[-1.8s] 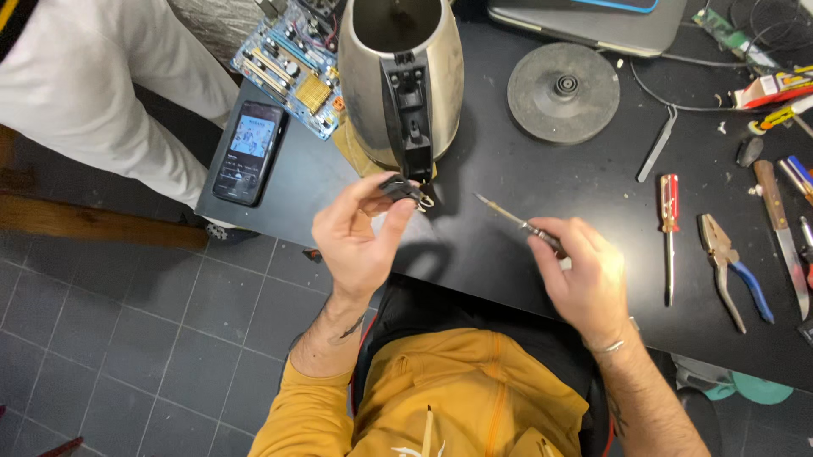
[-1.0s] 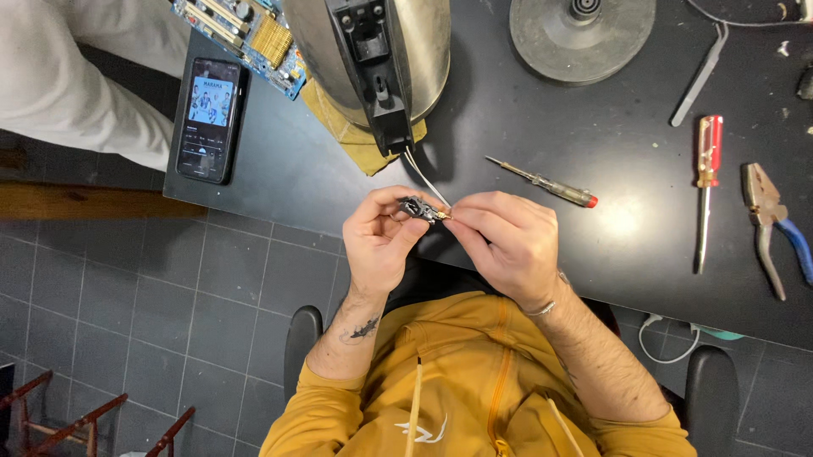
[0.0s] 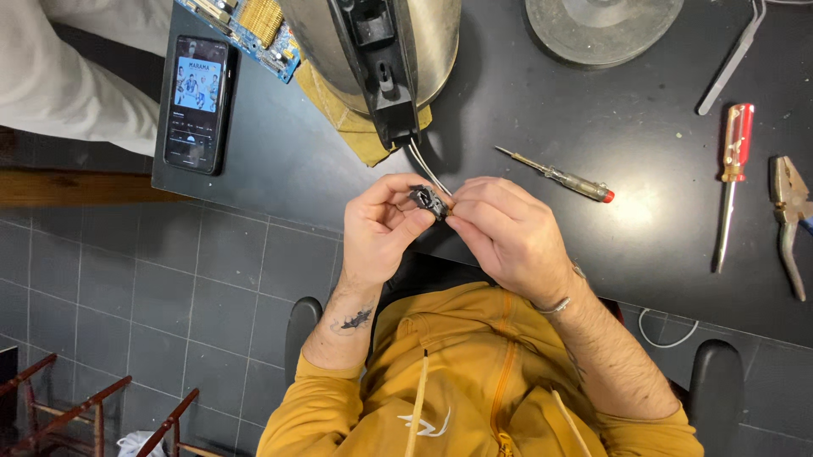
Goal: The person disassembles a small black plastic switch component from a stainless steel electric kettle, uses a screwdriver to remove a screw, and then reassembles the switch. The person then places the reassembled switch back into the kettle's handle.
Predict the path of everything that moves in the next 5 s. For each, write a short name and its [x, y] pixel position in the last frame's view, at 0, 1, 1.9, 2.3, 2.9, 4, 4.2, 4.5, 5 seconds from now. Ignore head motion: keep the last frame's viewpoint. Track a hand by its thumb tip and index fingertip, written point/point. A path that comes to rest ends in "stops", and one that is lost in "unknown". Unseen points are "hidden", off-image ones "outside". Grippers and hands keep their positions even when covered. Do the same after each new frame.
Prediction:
black plastic switch body: [428, 202] [427, 197] [579, 256] [669, 108] [622, 98] [618, 99] [617, 99] [617, 100] [608, 95]
pair of white wires: [427, 169] [420, 168] [558, 120] stops
left hand: [439, 210]/[431, 180] [434, 209]/[424, 178] [587, 263]/[589, 236] [672, 125]/[655, 101] [612, 117]/[624, 65] [612, 114]/[616, 76] [613, 119]/[618, 81] [616, 120]/[620, 81] [605, 109]/[607, 75]
right hand: [452, 209]/[452, 218] [439, 220]/[449, 226] [571, 260]/[570, 201] [649, 133]/[696, 92] [627, 123]/[637, 87] [616, 119]/[631, 90] [618, 114]/[629, 89] [615, 117]/[627, 93] [612, 116]/[621, 92]

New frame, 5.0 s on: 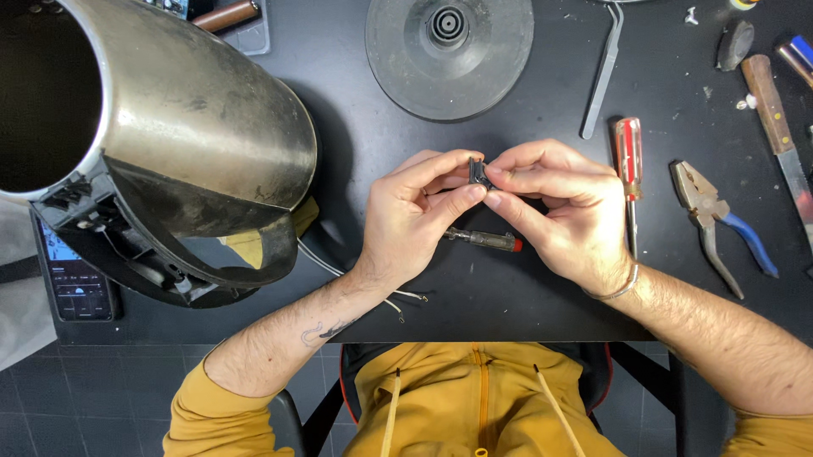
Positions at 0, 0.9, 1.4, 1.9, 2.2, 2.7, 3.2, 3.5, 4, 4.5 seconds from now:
black plastic switch body: [479, 174] [476, 167] [486, 191] [496, 178] [494, 182] [485, 178] [495, 178] [495, 181] [488, 179] [487, 177]
left hand: [480, 189]/[474, 150] [480, 185]/[477, 154] [498, 217]/[495, 171] [511, 217]/[494, 181] [497, 204]/[489, 147] [487, 195]/[470, 172] [504, 208]/[494, 160] [498, 202]/[494, 158] [489, 197]/[487, 161] [488, 196]/[487, 155]
right hand: [490, 196]/[490, 172] [485, 186]/[489, 183] [497, 192]/[500, 179] [506, 194]/[501, 162] [498, 204]/[492, 165] [504, 201]/[493, 172] [502, 199]/[503, 143] [498, 202]/[501, 170] stops

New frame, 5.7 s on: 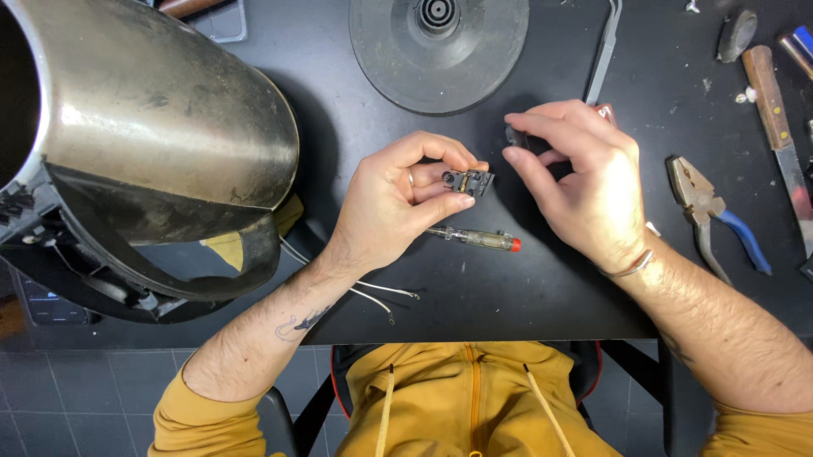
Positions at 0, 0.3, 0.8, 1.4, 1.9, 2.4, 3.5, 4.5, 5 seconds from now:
black plastic switch body: [467, 183] [468, 183] [466, 179] [475, 190] [481, 198] [482, 190] [490, 196] [496, 196] [472, 174]
small black switch rocker piece: [516, 137] [517, 145] [520, 148] [506, 138] [496, 135] stops
left hand: [473, 200]/[463, 174] [474, 198]/[463, 168] [473, 198]/[467, 162] [479, 209]/[472, 185] [478, 211]/[475, 198] [480, 207]/[479, 175] [470, 197]/[494, 160] [471, 202]/[487, 163] [470, 191]/[465, 155]
right hand: [508, 147]/[507, 124] [523, 146]/[511, 117] [523, 145]/[503, 121] [511, 138]/[518, 134] [513, 132]/[521, 143] [489, 204]/[493, 173] [490, 223]/[521, 197] [490, 219]/[530, 199] [516, 208]/[539, 176]

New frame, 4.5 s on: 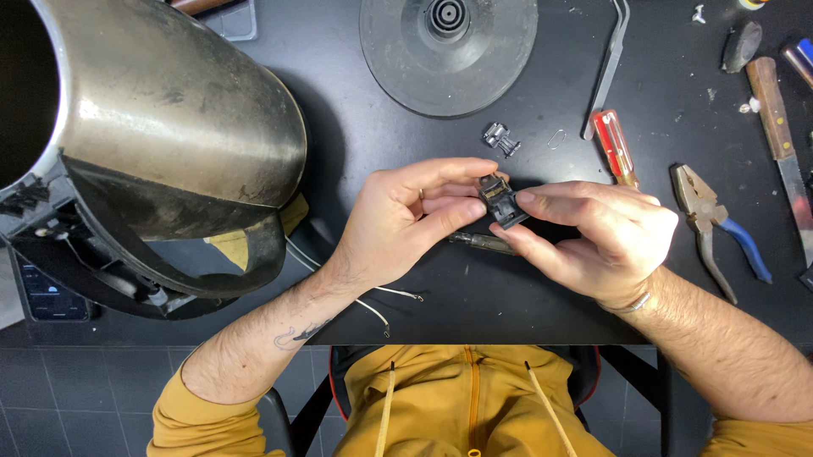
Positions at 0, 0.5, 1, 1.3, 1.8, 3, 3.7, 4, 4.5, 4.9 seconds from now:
black plastic switch body: [502, 201] [480, 179] [477, 184] [472, 183] [450, 168] [446, 171] [451, 168] [453, 173] [462, 191] [459, 194]
red-handled screwdriver: [628, 180] [628, 180] [629, 169] [664, 211] [652, 234] [515, 202] [515, 205] [516, 208] [514, 214] [512, 216]
left hand: [477, 206]/[493, 168] [476, 195]/[473, 160] [473, 202]/[474, 162] [461, 195]/[471, 148] [436, 176]/[460, 125] [432, 180]/[460, 133] [442, 179]/[466, 133] [445, 182]/[470, 143] [452, 200]/[478, 163] [455, 207]/[475, 170]
right hand: [495, 224]/[535, 204] [522, 213]/[547, 181] [591, 176]/[646, 148] [655, 170]/[675, 201] [697, 275]/[727, 247] [522, 212]/[520, 216] [522, 213]/[519, 213] [523, 215]/[518, 215] [519, 220]/[514, 221] [515, 225]/[501, 220]

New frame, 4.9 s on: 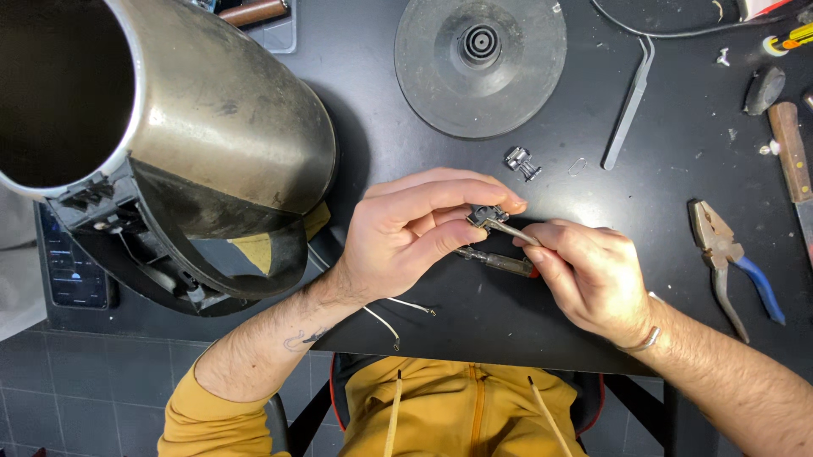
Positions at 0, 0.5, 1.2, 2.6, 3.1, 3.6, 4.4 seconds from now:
black plastic switch body: [486, 217] [488, 225] [515, 242] [523, 246] [526, 248] [526, 266] [528, 256]
red-handled screwdriver: [531, 240] [526, 248] [528, 254] [531, 255] [540, 253] [536, 266] [535, 262]
left hand: [482, 229]/[504, 196] [483, 236]/[503, 204] [508, 247]/[532, 224] [516, 255]/[532, 227] [517, 254]/[545, 224] [520, 274]/[549, 256] [524, 265]/[543, 236]
right hand: [534, 248]/[520, 243] [532, 255]/[521, 250] [517, 264]/[529, 274] [527, 258]/[539, 266] [533, 259]/[559, 289] [533, 276]/[573, 300] [534, 268]/[536, 285]

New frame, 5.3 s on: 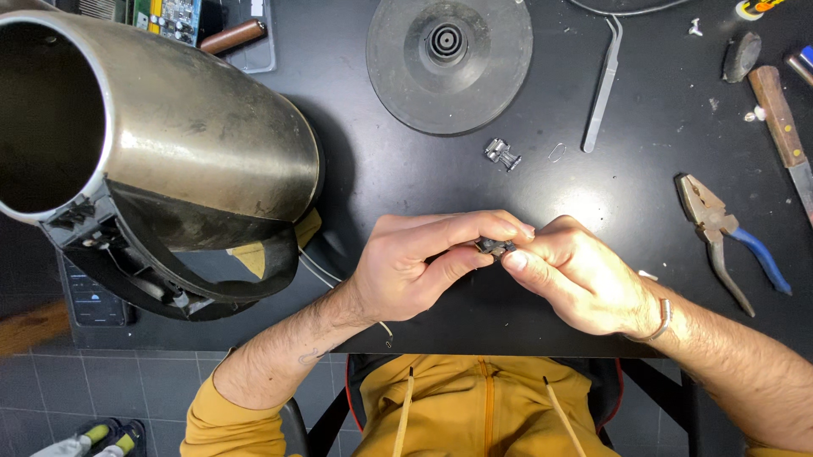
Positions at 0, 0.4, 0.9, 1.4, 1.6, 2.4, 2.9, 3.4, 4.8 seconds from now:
black plastic switch body: [494, 246] [493, 239] [493, 241] [492, 235] [494, 240] [490, 236] [474, 221] [464, 209] [501, 227]
red-handled screwdriver: [516, 250] [514, 246] [515, 246] [514, 243] [515, 245] [512, 244] [519, 242] [525, 242] [534, 232]
left hand: [492, 252]/[512, 229] [489, 245]/[511, 219] [488, 245]/[513, 224] [487, 243]/[505, 216] [486, 245]/[504, 224] [485, 243]/[504, 216] [464, 223]/[482, 181] [442, 197]/[482, 180] [485, 243]/[493, 202]
right hand: [511, 249]/[548, 296] [510, 245]/[543, 286] [512, 246]/[550, 284] [514, 240]/[537, 279] [516, 247]/[549, 287] [506, 243]/[543, 281] [530, 243]/[542, 280] [529, 248]/[557, 270] [505, 248]/[527, 206]

